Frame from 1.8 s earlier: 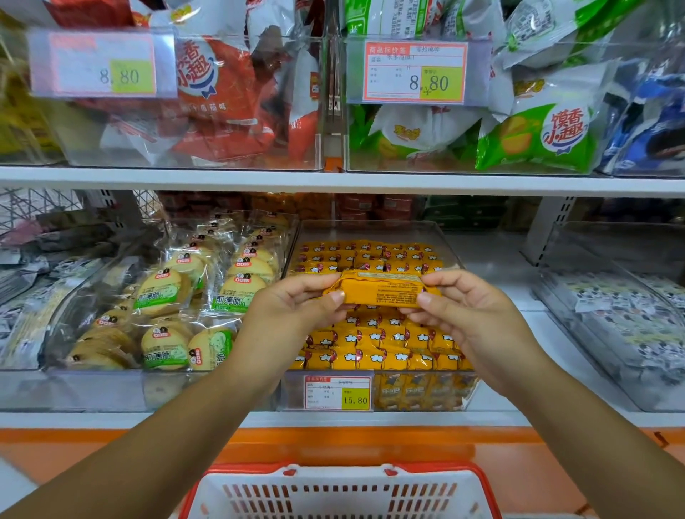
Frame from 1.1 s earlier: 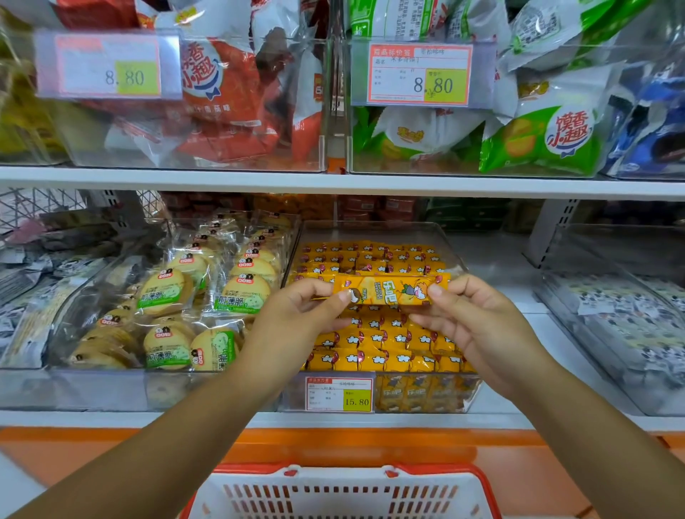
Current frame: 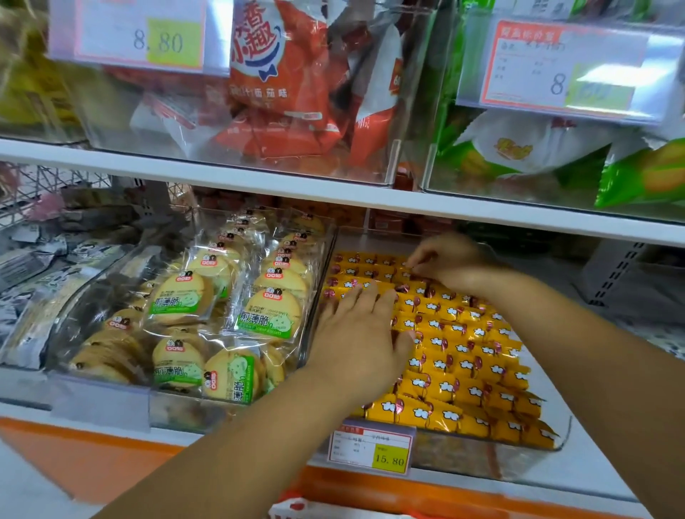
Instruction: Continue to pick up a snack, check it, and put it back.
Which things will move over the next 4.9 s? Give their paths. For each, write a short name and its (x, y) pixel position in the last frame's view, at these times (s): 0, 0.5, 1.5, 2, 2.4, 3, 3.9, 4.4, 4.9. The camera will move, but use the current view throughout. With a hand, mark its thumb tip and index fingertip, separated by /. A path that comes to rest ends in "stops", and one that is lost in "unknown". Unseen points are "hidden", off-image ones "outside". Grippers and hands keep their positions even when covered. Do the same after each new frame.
orange wrapped snack bar: hidden (426, 280) (441, 344) (443, 344) (440, 341) (447, 337) (445, 337) (471, 342) (419, 274)
left hand: (409, 325)/(392, 279) (410, 306)/(387, 259) (387, 343)/(396, 311) (379, 326)/(392, 333) (392, 340)/(391, 313) (388, 346)/(389, 320) (389, 342)/(395, 318) (411, 333)/(418, 340) (420, 328)/(409, 296)
right hand: (411, 266)/(403, 267) (449, 275)/(448, 273) (502, 356)/(476, 328) (498, 349)/(495, 341) (502, 370)/(483, 332) (511, 357)/(484, 327) (508, 358)/(490, 327) (505, 338)/(501, 333) (420, 271)/(424, 261)

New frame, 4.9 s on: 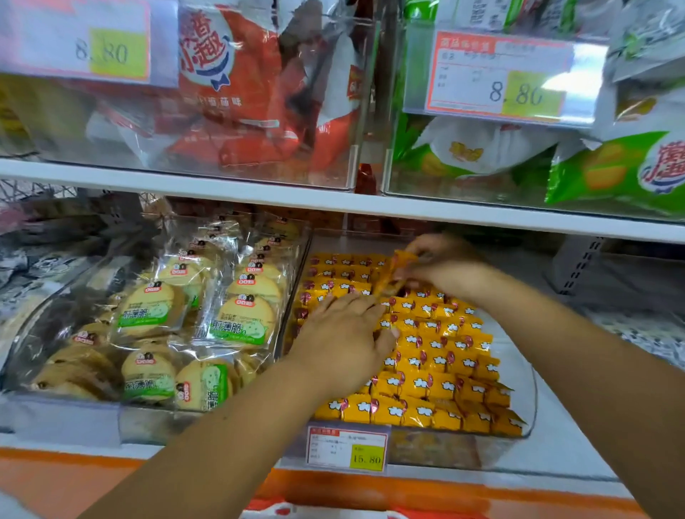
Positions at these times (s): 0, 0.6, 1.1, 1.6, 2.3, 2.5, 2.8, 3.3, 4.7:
orange wrapped snack bar: hidden hidden (421, 311) (408, 347) (419, 328) (419, 335) (418, 332) (423, 333) (423, 336)
left hand: (394, 326)/(384, 295) (407, 312)/(396, 279) (383, 302)/(393, 286) (385, 349)/(370, 321) (365, 346)/(378, 301) (362, 322)/(375, 345) (362, 320)/(351, 307) (367, 323)/(377, 310) (363, 314)/(375, 309)
right hand: (393, 270)/(397, 261) (407, 292)/(404, 287) (464, 314)/(469, 320) (461, 352)/(454, 332) (476, 354)/(454, 317) (481, 341)/(478, 344) (484, 343)/(487, 329) (481, 357)/(468, 322) (485, 341)/(474, 328)

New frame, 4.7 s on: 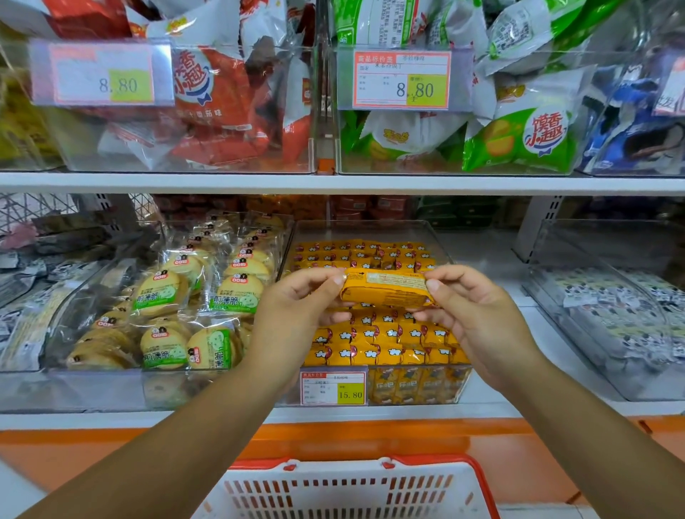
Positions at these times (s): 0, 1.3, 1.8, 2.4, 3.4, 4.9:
orange wrapped snack bar: (385, 288) (377, 257) hidden hidden hidden hidden
left hand: (336, 276)/(345, 270) (376, 293)/(369, 266) (398, 284)/(389, 258) (369, 279)/(372, 256) (343, 294)/(350, 267) (345, 289)/(343, 284)
right hand: (433, 285)/(425, 277) (373, 259)/(369, 247) (400, 267)/(396, 267) (426, 270)/(429, 268) (433, 287)/(417, 266) (438, 282)/(424, 274)

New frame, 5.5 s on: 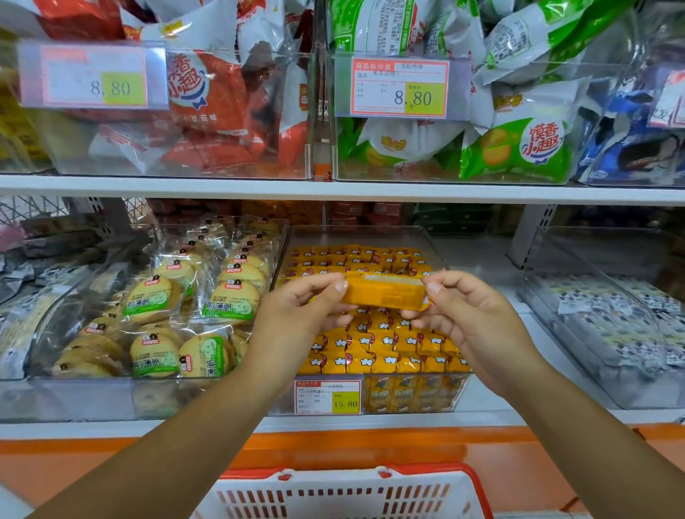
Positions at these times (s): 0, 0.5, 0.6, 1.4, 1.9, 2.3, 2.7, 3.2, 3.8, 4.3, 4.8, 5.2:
orange wrapped snack bar: (385, 291) (395, 291) (399, 293) (393, 261) hidden hidden hidden hidden hidden hidden hidden hidden
orange wrapped snack bar: hidden hidden hidden hidden hidden (404, 263) (397, 285) (383, 300) (381, 300) (379, 294) (382, 294) (382, 300)
left hand: (341, 286)/(345, 274) (348, 293)/(353, 284) (353, 291)/(361, 291) (381, 287)/(376, 265) (394, 283)/(394, 260) (396, 288)/(387, 255) (371, 300)/(376, 275) (335, 305)/(345, 282) (335, 293)/(334, 311) (341, 304)/(342, 280) (334, 309)/(341, 282) (334, 290)/(334, 297)
right hand: (430, 289)/(420, 281) (421, 298)/(422, 285) (426, 290)/(427, 288) (389, 264)/(388, 248) (416, 261)/(411, 265) (416, 246)/(417, 248) (442, 279)/(445, 279) (426, 301)/(412, 285) (428, 296)/(432, 304) (423, 309)/(416, 289) (432, 312)/(418, 283) (427, 303)/(421, 298)

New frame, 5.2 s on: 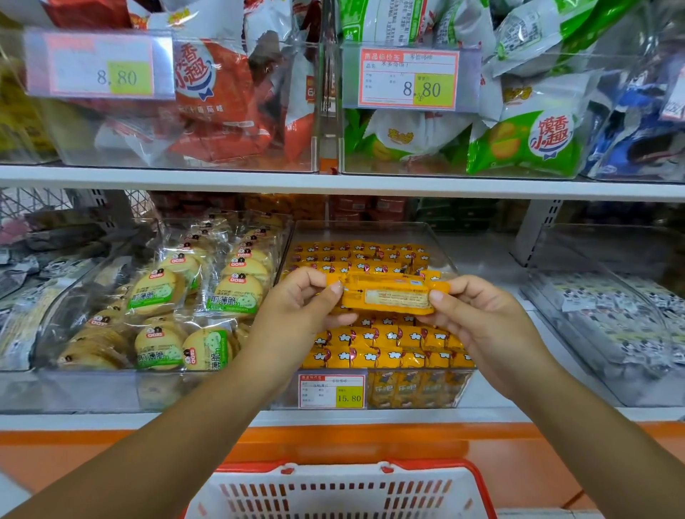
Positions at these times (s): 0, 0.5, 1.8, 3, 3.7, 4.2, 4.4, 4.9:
orange wrapped snack bar: (387, 294) (388, 293) (420, 253) hidden hidden hidden hidden hidden
orange wrapped snack bar: hidden hidden hidden (428, 252) (393, 297) (400, 285) (394, 291) (389, 291)
left hand: (339, 285)/(339, 291) (349, 301)/(349, 276) (398, 285)/(395, 264) (423, 273)/(411, 254) (358, 302)/(355, 278) (352, 289)/(361, 279) (344, 282)/(353, 295) (350, 299)/(347, 278)
right hand: (433, 298)/(426, 294) (430, 303)/(425, 285) (422, 255)/(424, 239) (453, 239)/(447, 241) (430, 295)/(432, 284) (453, 289)/(436, 279) (438, 285)/(444, 297) (428, 306)/(425, 287)

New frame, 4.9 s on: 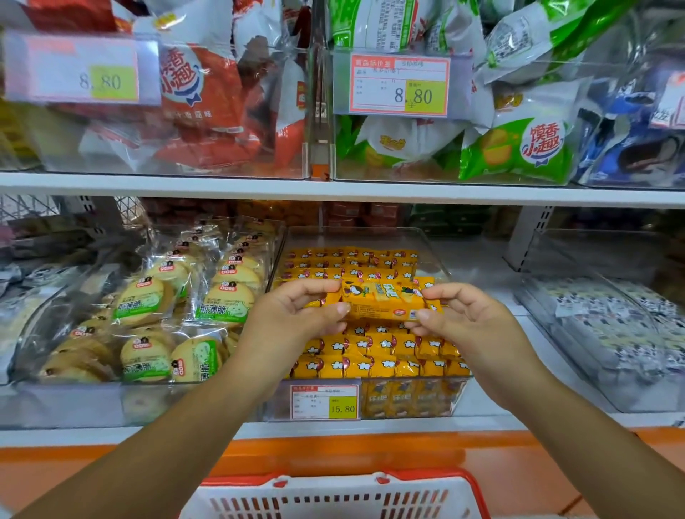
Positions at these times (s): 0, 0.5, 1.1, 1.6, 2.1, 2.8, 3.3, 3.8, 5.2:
orange wrapped snack bar: (382, 299) (383, 297) (384, 303) (386, 303) (419, 277) hidden hidden hidden hidden
orange wrapped snack bar: hidden hidden hidden hidden hidden hidden hidden (398, 257) (379, 294)
left hand: (343, 307)/(339, 285) (340, 308)/(341, 282) (335, 298)/(329, 291) (341, 299)/(348, 295) (370, 291)/(376, 283) (407, 289)/(406, 272) (404, 291)/(395, 254) (396, 275)/(382, 257) (329, 284)/(346, 279)
right hand: (422, 314)/(419, 294) (430, 310)/(418, 285) (427, 301)/(433, 290) (431, 295)/(425, 302) (441, 276)/(447, 260) (414, 267)/(412, 268) (405, 254)/(414, 263) (416, 245)/(412, 249) (428, 290)/(420, 294)

